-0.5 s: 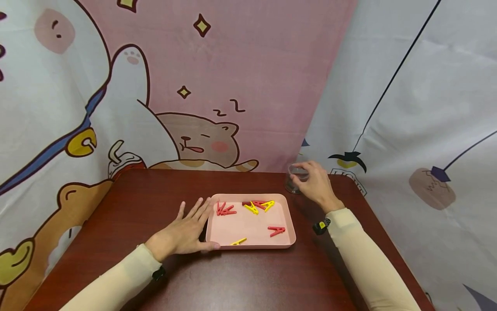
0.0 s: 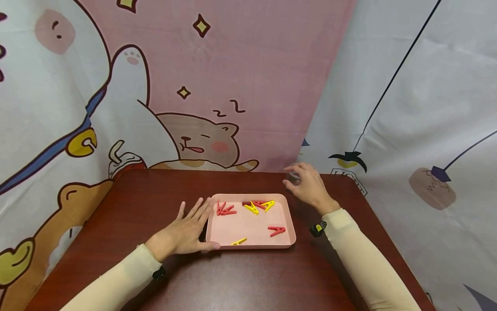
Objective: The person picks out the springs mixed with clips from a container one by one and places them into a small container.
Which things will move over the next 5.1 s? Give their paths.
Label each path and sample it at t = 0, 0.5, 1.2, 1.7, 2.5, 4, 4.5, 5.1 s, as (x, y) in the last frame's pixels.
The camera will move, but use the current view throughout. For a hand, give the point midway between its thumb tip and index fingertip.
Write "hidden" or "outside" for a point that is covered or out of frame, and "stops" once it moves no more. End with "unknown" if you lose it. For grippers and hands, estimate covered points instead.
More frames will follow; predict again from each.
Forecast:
yellow clip: (252, 208) (252, 208) (252, 208) (252, 208) (251, 210) (246, 216) (248, 219) (248, 219)
right hand: (290, 177) (278, 182) (265, 194) (259, 202) (259, 208) (247, 208) stops

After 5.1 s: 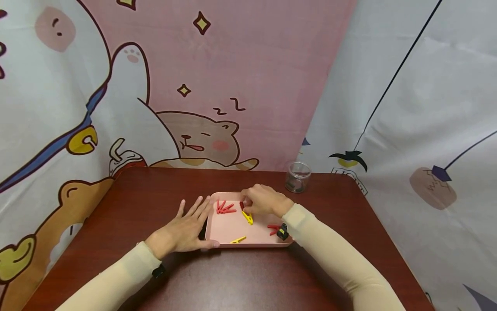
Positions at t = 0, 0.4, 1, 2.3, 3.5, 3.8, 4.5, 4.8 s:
red spring: (242, 206) (243, 203) (249, 202) (270, 188) (291, 172) (295, 171) (300, 168) (301, 169)
right hand: (247, 208) (249, 206) (255, 203) (276, 192) (297, 175) (302, 174) (308, 169) (309, 169)

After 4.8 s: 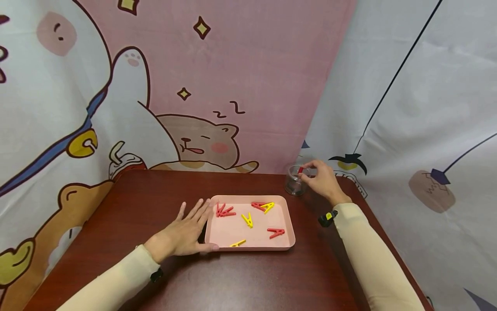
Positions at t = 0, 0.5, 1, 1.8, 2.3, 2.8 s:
right hand: (308, 172) (309, 173) (308, 168) (307, 169) (305, 173) (304, 181)

